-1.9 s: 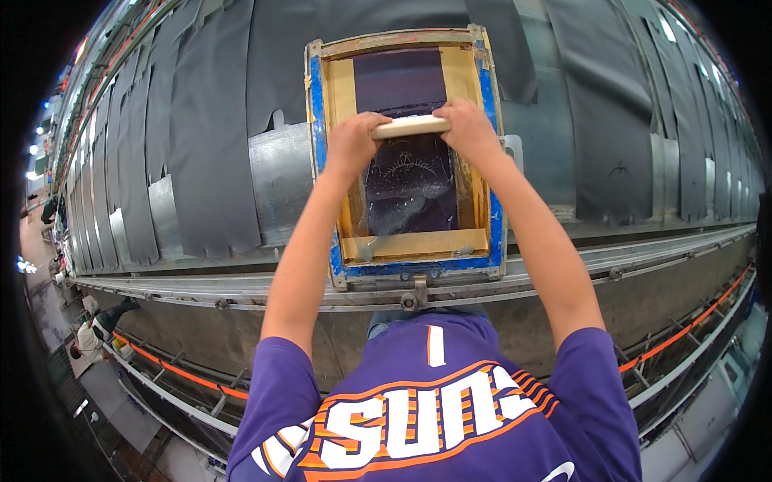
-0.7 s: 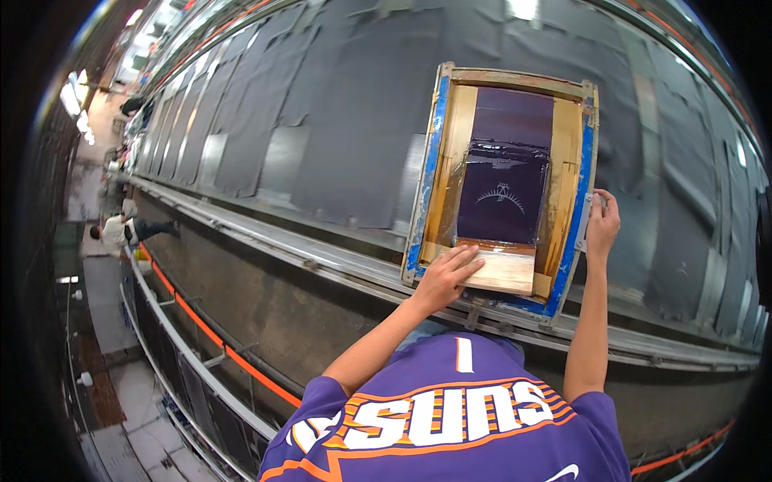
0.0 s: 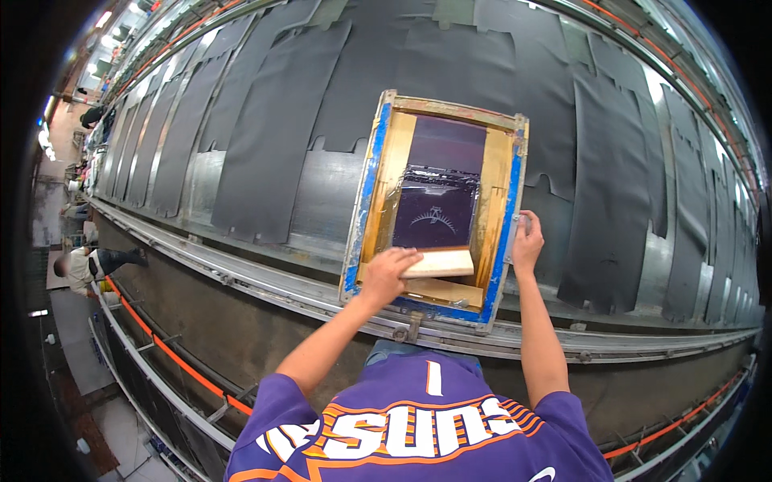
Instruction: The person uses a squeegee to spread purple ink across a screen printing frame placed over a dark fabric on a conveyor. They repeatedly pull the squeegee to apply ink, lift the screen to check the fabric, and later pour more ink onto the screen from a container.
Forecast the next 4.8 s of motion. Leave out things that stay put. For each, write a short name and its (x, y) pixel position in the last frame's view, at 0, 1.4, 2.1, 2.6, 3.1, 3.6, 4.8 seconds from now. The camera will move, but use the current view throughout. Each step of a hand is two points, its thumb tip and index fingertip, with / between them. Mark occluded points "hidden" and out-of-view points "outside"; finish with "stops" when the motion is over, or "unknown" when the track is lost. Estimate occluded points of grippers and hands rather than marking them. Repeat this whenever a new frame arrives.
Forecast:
screen printing frame with blue tape: (438, 207) (436, 205) (429, 204) (275, 177) (272, 185) (271, 179) (278, 182)
wooden squeegee: (434, 261) (430, 263) (422, 273) (271, 238) (268, 188) (263, 219) (272, 185)
left hand: (402, 272)/(420, 255) (397, 256)/(415, 250) (385, 279)/(406, 261) (255, 253)/(260, 234) (249, 197)/(258, 183) (247, 218)/(257, 210) (253, 198)/(261, 181)
right hand: (524, 216)/(523, 213) (459, 279)/(457, 258) (521, 199)/(522, 196) (346, 179)/(348, 177) (325, 185)/(332, 174) (285, 224)/(279, 212) (336, 172)/(343, 171)

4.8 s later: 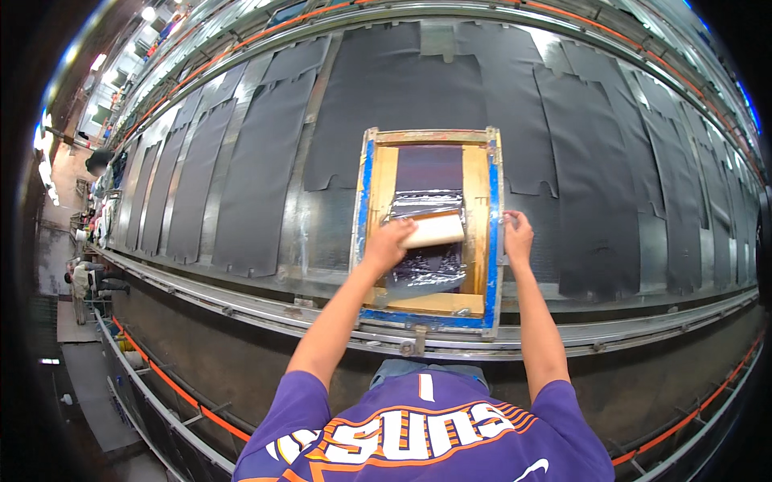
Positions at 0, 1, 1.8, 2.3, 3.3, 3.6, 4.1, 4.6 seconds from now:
wooden squeegee: (429, 230) (436, 293) (436, 238) (435, 207) (427, 249) (428, 300) (421, 298) (425, 238)
left hand: (401, 246)/(415, 226) (407, 306)/(420, 288) (405, 242)/(421, 231) (407, 215)/(419, 204) (397, 263)/(413, 247) (397, 314)/(413, 296) (394, 316)/(409, 296) (394, 248)/(410, 233)
right hand: (506, 215)/(508, 213) (506, 226)/(505, 222) (464, 248)/(459, 235) (463, 222)/(458, 208) (504, 222)/(501, 218) (508, 218)/(505, 216) (503, 232)/(501, 227) (478, 235)/(485, 214)

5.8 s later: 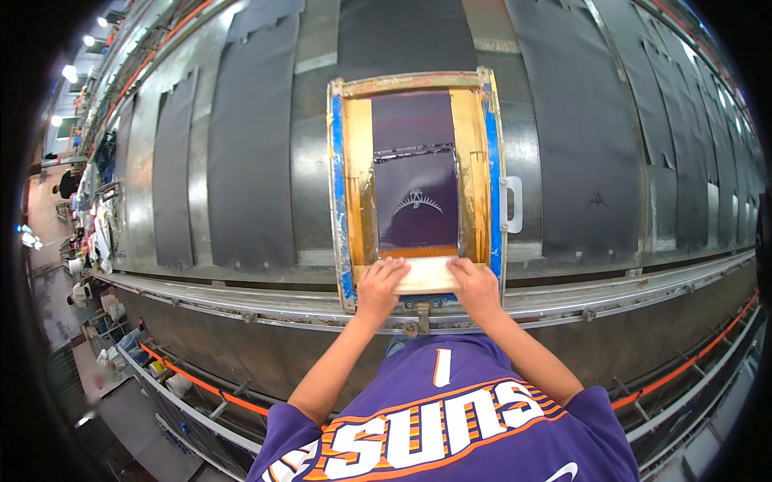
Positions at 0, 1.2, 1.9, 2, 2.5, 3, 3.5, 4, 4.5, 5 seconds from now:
screen printing frame with blue tape: (416, 183) (410, 191) (413, 185) (413, 185) (413, 185) (413, 185) (413, 175) (363, 180) (263, 203) (277, 200)
wooden squeegee: (423, 272) (426, 263) (412, 190) (416, 165) (414, 226) (418, 240) (412, 165) (379, 259) (262, 256) (275, 266)
left hand: (388, 279)/(408, 263) (401, 284)/(414, 261) (382, 204)/(395, 185) (382, 177)/(394, 163) (386, 232)/(399, 218) (387, 245)/(402, 233) (385, 183)/(394, 166) (354, 273)/(364, 256) (251, 272)/(251, 256) (263, 278)/(266, 265)
right hand: (459, 282)/(451, 264) (500, 177)/(497, 173) (479, 182)/(483, 162) (454, 176)/(453, 154) (446, 230)/(439, 215) (447, 244)/(439, 232) (493, 167)/(495, 161) (456, 159)/(457, 155) (329, 184)/(333, 179) (333, 183)/(337, 177)

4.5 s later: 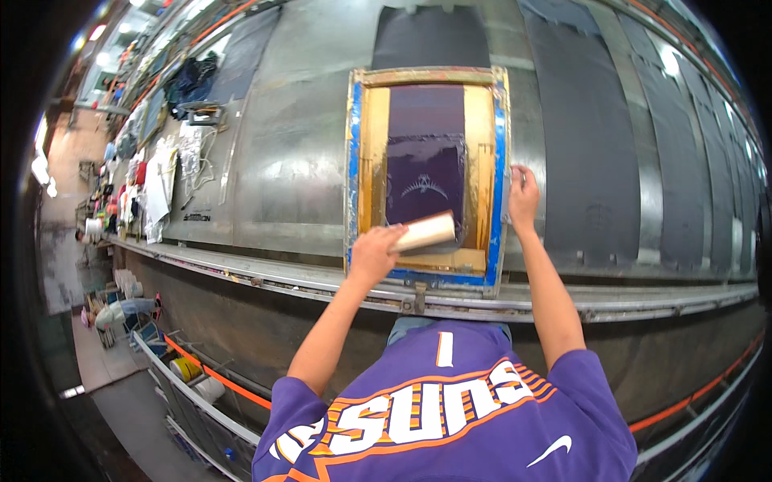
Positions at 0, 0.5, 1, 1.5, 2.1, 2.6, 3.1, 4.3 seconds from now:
screen printing frame with blue tape: (426, 176) (431, 181) (431, 178) (431, 178) (431, 178) (427, 174) (429, 162) (182, 313)
wooden squeegee: (421, 233) (429, 249) (431, 152) (432, 202) (428, 251) (434, 179) (393, 218) (172, 357)
left hand: (397, 251)/(407, 230) (404, 263)/(420, 245) (404, 167)/(415, 155) (401, 211)/(416, 195) (398, 252)/(415, 237) (401, 196)/(417, 178) (381, 238)/(373, 224) (165, 366)/(179, 361)
right hand: (517, 170)/(515, 168) (517, 171)/(517, 168) (456, 162)/(459, 146) (465, 214)/(460, 198) (457, 263)/(458, 243) (509, 168)/(510, 163) (524, 158)/(521, 154) (181, 320)/(181, 308)

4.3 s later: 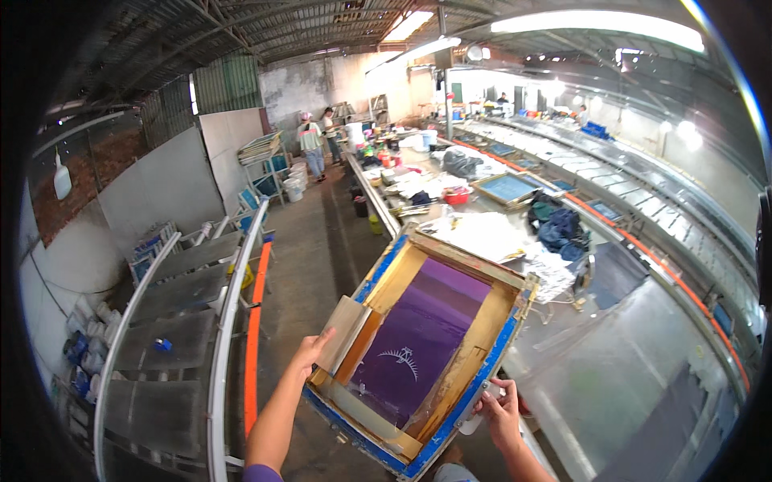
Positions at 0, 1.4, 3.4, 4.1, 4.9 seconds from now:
screen printing frame with blue tape: (416, 347) (295, 262) (298, 192) (297, 176) (296, 166)
wooden squeegee: (344, 336) (254, 253) (275, 189) (279, 169) (282, 161)
left hand: (332, 330)/(335, 342) (247, 244)/(243, 257) (272, 182)/(269, 192) (276, 164)/(274, 171) (281, 157)/(280, 163)
right hand: (486, 393)/(491, 383) (340, 268)/(336, 283) (328, 193)/(329, 197) (340, 202)/(341, 205) (332, 179)/(334, 182)

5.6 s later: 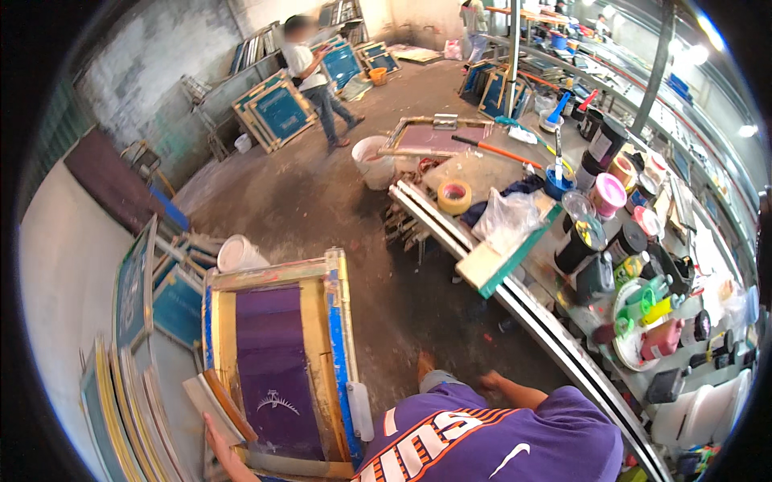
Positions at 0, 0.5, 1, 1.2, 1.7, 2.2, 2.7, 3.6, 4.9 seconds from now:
screen printing frame with blue tape: (277, 371) (252, 279) (244, 218) (253, 195) (283, 127) (343, 78) (382, 62) (435, 49) (495, 107)
wooden squeegee: (218, 408) (197, 299) (196, 226) (210, 197) (249, 134) (328, 71) (375, 53) (441, 38) (520, 104)
right hand: (476, 379)/(478, 383) (346, 279)/(346, 279) (386, 272)/(387, 276) (355, 222)/(357, 226) (289, 132)/(290, 142) (337, 91)/(338, 96) (375, 73)/(379, 77) (408, 53)/(413, 56) (456, 106)/(461, 116)

